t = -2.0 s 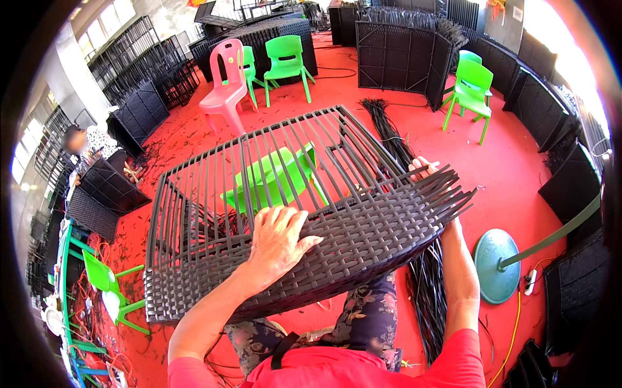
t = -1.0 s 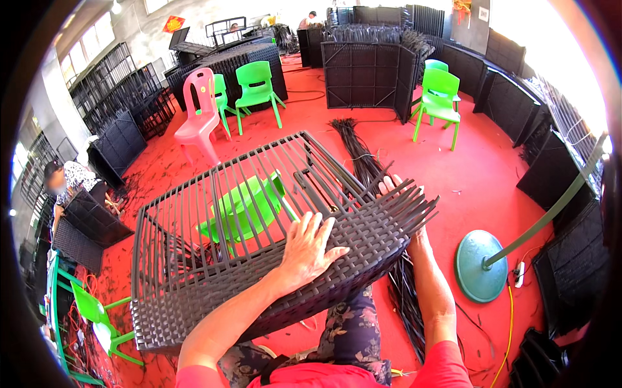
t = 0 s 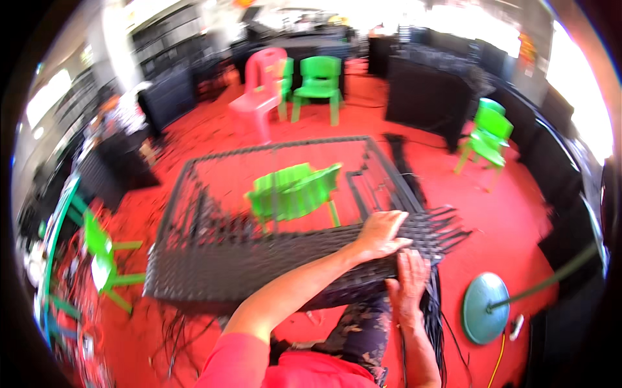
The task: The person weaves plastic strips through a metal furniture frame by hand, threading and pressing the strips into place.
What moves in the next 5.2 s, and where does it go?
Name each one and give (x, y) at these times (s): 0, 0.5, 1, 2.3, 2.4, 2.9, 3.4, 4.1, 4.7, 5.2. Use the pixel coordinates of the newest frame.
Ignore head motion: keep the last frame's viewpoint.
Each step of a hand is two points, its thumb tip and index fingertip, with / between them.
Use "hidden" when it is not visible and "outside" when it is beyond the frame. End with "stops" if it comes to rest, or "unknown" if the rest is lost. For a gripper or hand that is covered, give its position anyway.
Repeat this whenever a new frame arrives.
left hand: (405, 244)/(401, 215) (305, 262)/(294, 235) (262, 261)/(250, 240) (75, 201)/(79, 203) (110, 214)/(111, 210) (198, 262)/(187, 247) (196, 263)/(184, 248) stops
right hand: (386, 278)/(402, 255) (375, 247)/(379, 228) (354, 239)/(355, 222) (362, 234)/(362, 219) (360, 235)/(360, 220) outside (284, 346)/(245, 348) (273, 297)/(244, 287) (265, 298)/(240, 283) (263, 304)/(240, 288)

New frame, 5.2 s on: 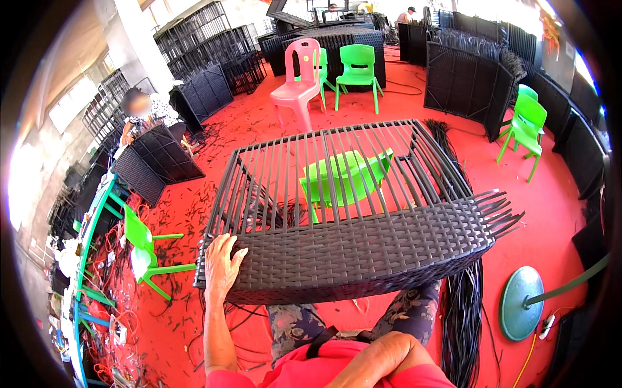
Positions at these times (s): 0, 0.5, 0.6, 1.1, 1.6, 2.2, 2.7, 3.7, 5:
left hand: (244, 250)/(232, 238) (244, 251)/(232, 238) (244, 251)/(232, 238) (245, 251)/(233, 239) (230, 248)/(225, 237) (204, 247)/(200, 239) (233, 250)/(224, 242) (435, 326)/(442, 315) (424, 347)/(426, 342)
right hand: (332, 289)/(307, 273) (334, 310)/(311, 293) (335, 317)/(311, 299) (350, 370)/(323, 359) (402, 344)/(381, 338) (440, 314)/(442, 311) (434, 315)/(437, 307) (435, 320)/(435, 320) (460, 284)/(454, 280)

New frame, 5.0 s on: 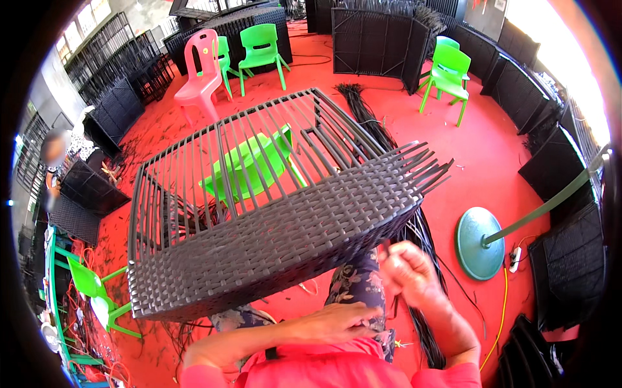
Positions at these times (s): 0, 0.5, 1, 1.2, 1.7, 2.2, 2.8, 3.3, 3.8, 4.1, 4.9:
long black plastic weaving strip: (442, 264) (457, 216) (381, 146) (381, 145) (378, 150) (368, 153) (364, 154) (356, 150) (343, 162) (340, 161) (326, 171)
left hand: (372, 328)/(375, 321) (353, 150)/(353, 147) (363, 141)/(370, 140) (366, 137)/(370, 135) (368, 149)/(361, 146) (357, 156)/(351, 156) (354, 158)/(345, 161) (352, 155)/(347, 157) (333, 165)/(331, 164) (335, 165)/(332, 167) (315, 176)/(314, 176)
right hand: (390, 258)/(381, 254) (403, 134)/(403, 137) (392, 145)/(390, 148) (391, 144)/(389, 147) (387, 150)/(385, 153) (389, 124)/(391, 122) (375, 144)/(379, 151) (361, 147)/(359, 144) (352, 157)/(358, 160) (347, 159)/(352, 160) (334, 166)/(339, 167)

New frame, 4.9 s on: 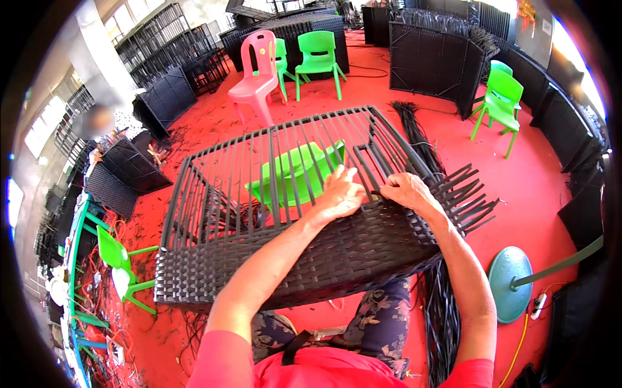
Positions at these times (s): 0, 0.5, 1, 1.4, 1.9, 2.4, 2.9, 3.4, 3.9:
long black plastic weaving strip: (374, 193) (349, 193) (352, 198) (332, 197) (328, 202) (331, 205) (297, 204) (299, 208) (279, 213)
left hand: (363, 196)/(362, 195) (345, 192)/(336, 194) (342, 200)/(342, 197) (317, 194)/(318, 198) (315, 206)/(319, 203) (321, 207)/(320, 202) (287, 211)/(287, 208) (290, 210)/(289, 207) (269, 215)/(270, 214)
right hand: (383, 190)/(388, 192) (361, 187)/(362, 186) (357, 192)/(368, 198) (342, 190)/(346, 190) (339, 199)/(350, 207) (337, 199)/(346, 205) (304, 203)/(315, 210) (305, 206)/(312, 206) (283, 209)/(292, 212)

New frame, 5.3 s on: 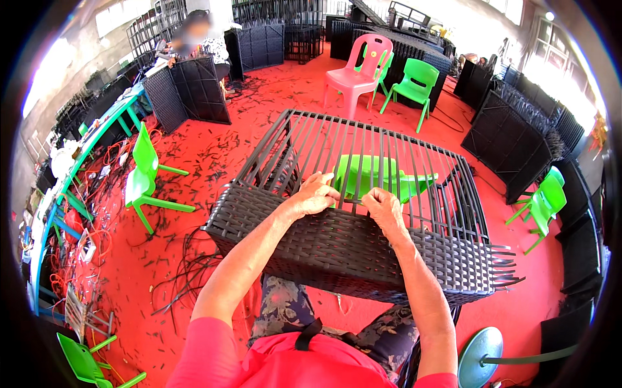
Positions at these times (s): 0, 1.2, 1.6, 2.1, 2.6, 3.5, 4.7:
long black plastic weaving strip: (352, 202) (322, 196) (294, 184) (301, 191) (281, 180) (277, 181) (255, 180)
left hand: (334, 205)/(338, 198) (312, 198)/(314, 194) (283, 178)/(282, 182) (294, 195)/(296, 191) (266, 166)/(267, 168) (264, 174)/(262, 173) (241, 169)/(241, 173)
right hand: (363, 197)/(366, 205) (330, 198)/(335, 200) (312, 186)/(312, 185) (307, 191)/(313, 197) (297, 181)/(299, 181) (289, 179)/(290, 182) (269, 183)/(272, 176)

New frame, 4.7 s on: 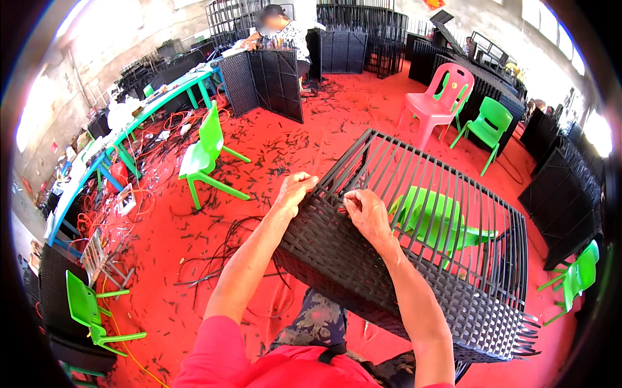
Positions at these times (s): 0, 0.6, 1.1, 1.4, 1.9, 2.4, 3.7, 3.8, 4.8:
long black plastic weaving strip: (329, 194) (294, 176) (379, 184) (395, 200) (318, 192) (358, 208) (423, 238) (428, 238) (421, 235)
left hand: (316, 178)/(315, 183) (140, 98)/(144, 99) (300, 174)/(296, 160) (325, 192)/(319, 190) (205, 113)/(222, 123) (306, 163)/(311, 172) (163, 150)/(175, 149) (166, 151)/(180, 151) (280, 179)/(277, 179)
right hand: (345, 202)/(349, 195) (347, 218)/(353, 196) (347, 182)/(340, 186) (351, 186)/(344, 184) (400, 233)/(408, 216) (402, 233)/(408, 222) (525, 273)/(525, 274) (527, 275)/(526, 278) (545, 282)/(544, 277)

